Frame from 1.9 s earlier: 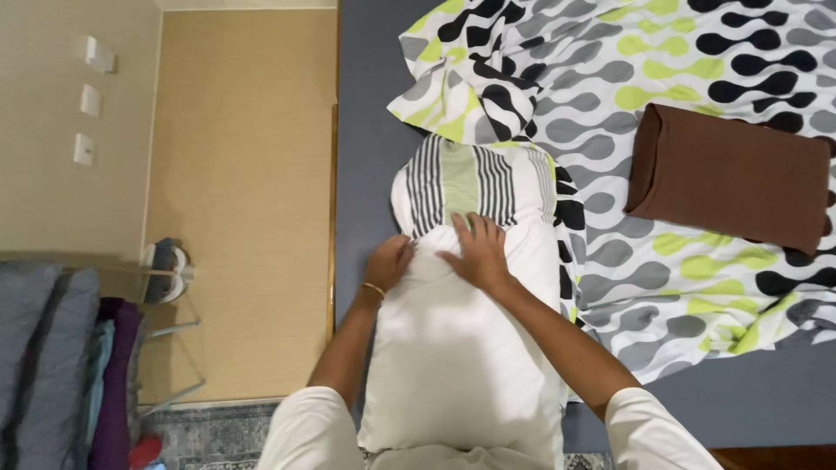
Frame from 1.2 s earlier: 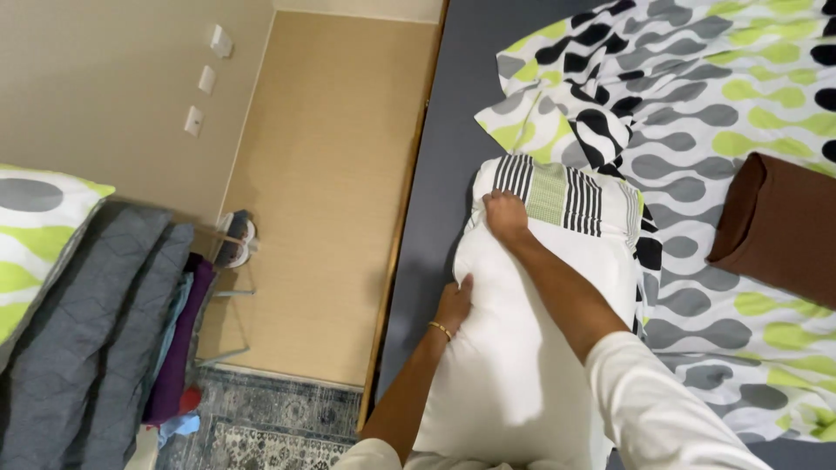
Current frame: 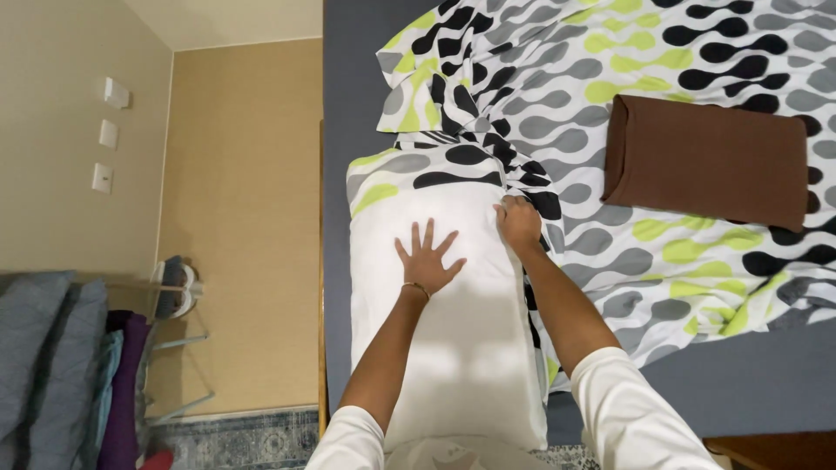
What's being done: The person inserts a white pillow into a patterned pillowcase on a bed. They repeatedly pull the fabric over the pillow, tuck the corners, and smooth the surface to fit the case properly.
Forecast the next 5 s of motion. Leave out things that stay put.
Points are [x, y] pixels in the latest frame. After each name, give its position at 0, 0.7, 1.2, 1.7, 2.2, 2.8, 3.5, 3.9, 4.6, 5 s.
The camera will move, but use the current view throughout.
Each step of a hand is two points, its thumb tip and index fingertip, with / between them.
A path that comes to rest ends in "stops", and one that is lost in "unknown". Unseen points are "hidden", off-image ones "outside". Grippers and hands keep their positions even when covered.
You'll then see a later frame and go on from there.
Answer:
white pillow: [444, 300] [433, 303] [434, 313] [441, 311] [439, 319] [436, 310] [449, 308] [448, 319] [451, 308] [443, 310]
patterned pillowcase: [428, 170] [419, 185] [425, 196] [426, 192] [430, 205] [426, 204] [441, 191] [441, 208] [444, 199] [437, 201]
left hand: [462, 260]/[454, 233] [465, 267]/[453, 242] [466, 273]/[465, 243] [404, 216]/[405, 207] [420, 259]/[419, 247] [362, 228]/[364, 214] [411, 229]/[405, 214] [398, 256]/[408, 258] [405, 246]/[407, 245] [373, 236]/[375, 236]
right hand: [497, 208]/[505, 201] [490, 203]/[488, 201] [492, 237]/[492, 237] [484, 224]/[483, 220] [512, 241]/[517, 223] [489, 252]/[484, 250] [495, 228]/[489, 226] [504, 258]/[498, 258] [505, 234]/[497, 230] [507, 240]/[501, 236]

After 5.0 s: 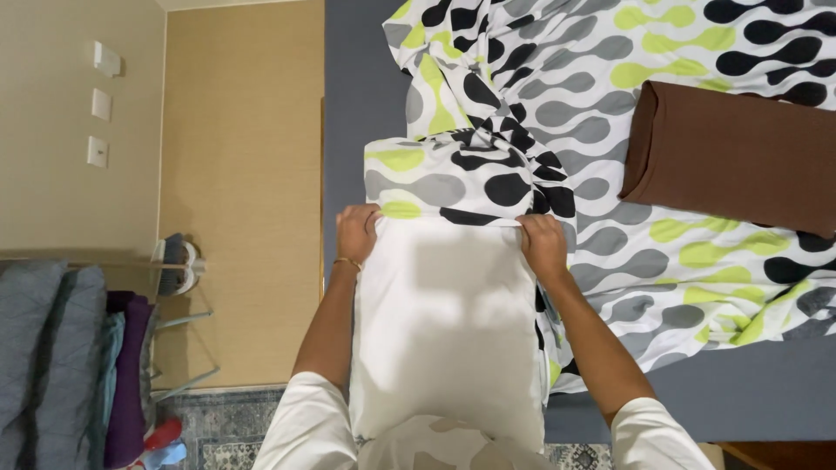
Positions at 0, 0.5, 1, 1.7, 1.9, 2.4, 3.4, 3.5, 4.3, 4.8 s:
white pillow: [449, 294] [453, 289] [457, 289] [446, 304] [447, 303] [439, 296] [424, 312] [421, 313] [438, 316] [439, 321]
patterned pillowcase: [448, 178] [447, 168] [462, 173] [445, 180] [446, 177] [432, 159] [404, 184] [402, 189] [441, 206] [432, 207]
left hand: [378, 213]/[380, 212] [367, 201]/[375, 195] [406, 227]/[421, 219] [390, 213]/[389, 208] [400, 212]/[400, 208] [398, 199]/[390, 195] [369, 214]/[371, 210] [367, 219]/[369, 214] [405, 205]/[385, 214] [371, 217]/[362, 218]
right hand: [521, 224]/[515, 220] [532, 213]/[524, 205] [530, 228]/[534, 226] [478, 223]/[469, 222] [463, 221]/[459, 207] [429, 198]/[426, 195] [419, 234]/[427, 212] [411, 231]/[414, 206] [411, 229]/[408, 215] [394, 228]/[389, 212]

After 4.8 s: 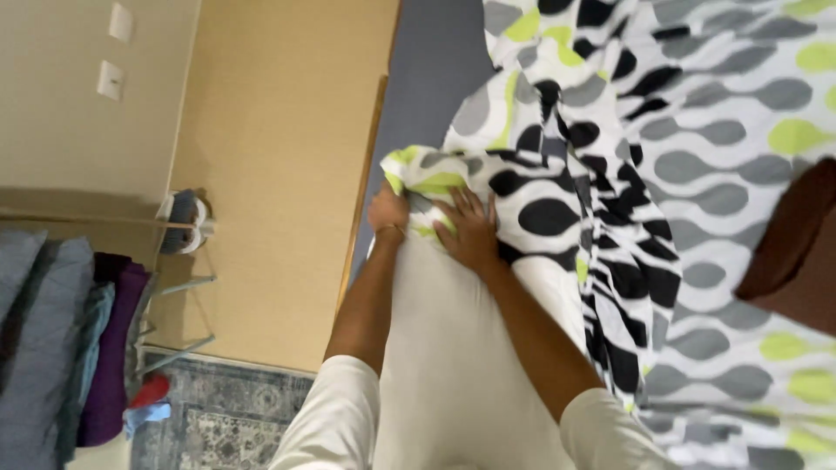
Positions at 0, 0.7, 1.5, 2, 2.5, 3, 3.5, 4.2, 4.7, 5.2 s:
white pillow: [464, 333] [462, 319] [458, 347] [456, 346] [444, 356] [453, 347] [478, 323] [489, 316] stops
patterned pillowcase: [481, 198] [476, 194] [462, 200] [460, 212] [446, 219] [454, 203] [479, 188] [492, 183] [501, 160] [501, 161]
left hand: [403, 191]/[392, 188] [458, 213]/[447, 176] [402, 242]/[401, 232] [383, 264]/[387, 252] [374, 275]/[380, 268] [337, 209]/[338, 202] [405, 152]/[398, 148] [432, 98]/[413, 108] [410, 99]/[390, 121] [397, 107]/[373, 110]
right hand: [434, 223]/[432, 203] [490, 205]/[519, 178] [511, 255]/[510, 249] [512, 288]/[499, 281] [515, 293]/[503, 282] [577, 202]/[575, 193] [580, 99]/[571, 91] [579, 98]/[570, 97] [589, 96]/[603, 117] [624, 42]/[627, 64]

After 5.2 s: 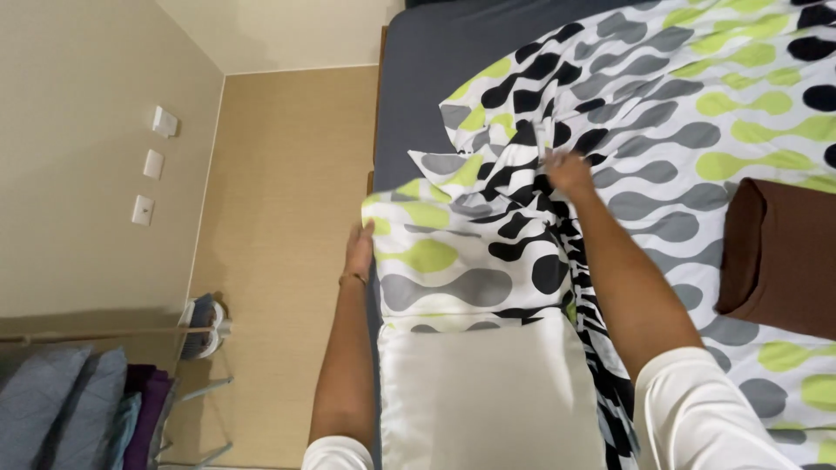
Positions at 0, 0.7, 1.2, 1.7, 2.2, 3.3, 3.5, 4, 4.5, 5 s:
white pillow: [481, 376] [476, 408] [465, 410] [452, 450] [438, 467] outside outside outside [494, 469] [489, 457]
patterned pillowcase: [468, 245] [457, 251] [459, 261] [446, 300] [420, 300] [550, 333] [529, 341] [509, 298] stops
left hand: [377, 215]/[363, 220] [386, 326]/[390, 320] [378, 340]/[379, 332] [360, 375]/[360, 364] [446, 380]/[452, 377] [478, 395]/[478, 374] [469, 376]/[472, 361] [470, 372]/[473, 361] [483, 372]/[486, 363] [462, 360]/[465, 350]
right hand: [541, 151]/[553, 164] [538, 305]/[534, 298] [537, 347]/[536, 343] [550, 366]/[543, 357] [495, 371]/[500, 351] [497, 431]/[517, 396] [492, 465]/[490, 440] [525, 328]/[529, 323] [529, 322]/[529, 309] [535, 368]/[532, 371]

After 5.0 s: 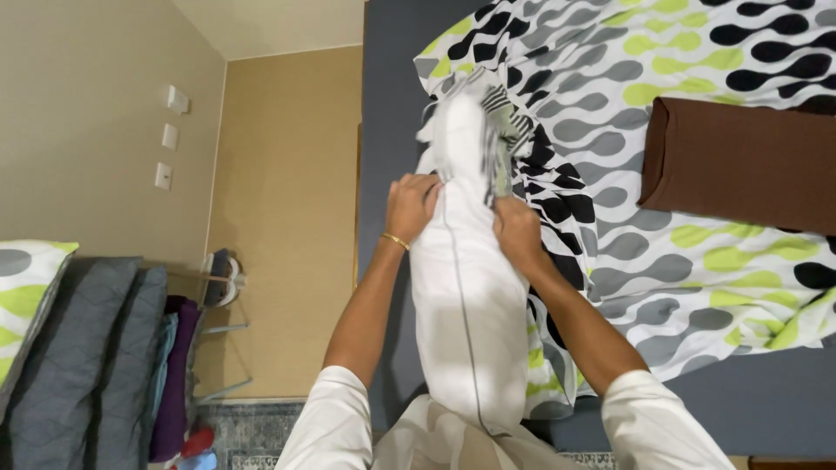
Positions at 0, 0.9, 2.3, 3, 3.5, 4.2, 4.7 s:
patterned pillowcase: [473, 137] [455, 155] [448, 145] [463, 161] [460, 166] [479, 166] [468, 162]
left hand: [440, 186]/[443, 184] [417, 205]/[419, 203] [428, 241]/[398, 231] [443, 227]/[443, 215] [469, 217]/[470, 215] [486, 247]/[492, 249] [462, 228]/[465, 225]
right hand: [498, 207]/[497, 210] [486, 217]/[480, 218] [499, 242]/[499, 241] [494, 243]/[503, 247] [523, 205]/[521, 203] [527, 229]/[526, 228] [534, 245]/[539, 244]

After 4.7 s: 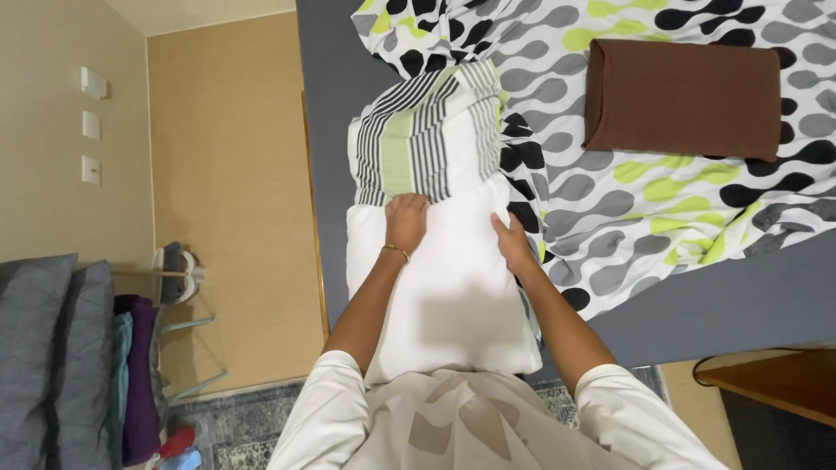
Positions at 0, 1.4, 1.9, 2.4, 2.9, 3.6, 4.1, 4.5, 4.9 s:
white pillow: [438, 255] [450, 235] [454, 241] [460, 257] [460, 269] [446, 267] [433, 258] stops
patterned pillowcase: [426, 137] [432, 92] [443, 110] [449, 126] [448, 154] [427, 161] [424, 139] [418, 151] [418, 151]
left hand: [426, 205]/[428, 202] [404, 155]/[402, 151] [419, 170]/[421, 165] [428, 198]/[431, 193] [423, 232]/[425, 232] [386, 240]/[390, 237] [381, 230]/[355, 216] [393, 230]/[392, 223] [423, 199]/[424, 190]
right hand: [498, 216]/[503, 215] [459, 135]/[459, 134] [472, 162]/[481, 151] [508, 172]/[507, 170] [502, 206]/[502, 207] [492, 228]/[510, 221] [490, 213]/[493, 232] [455, 238]/[469, 239] [472, 201]/[475, 199]

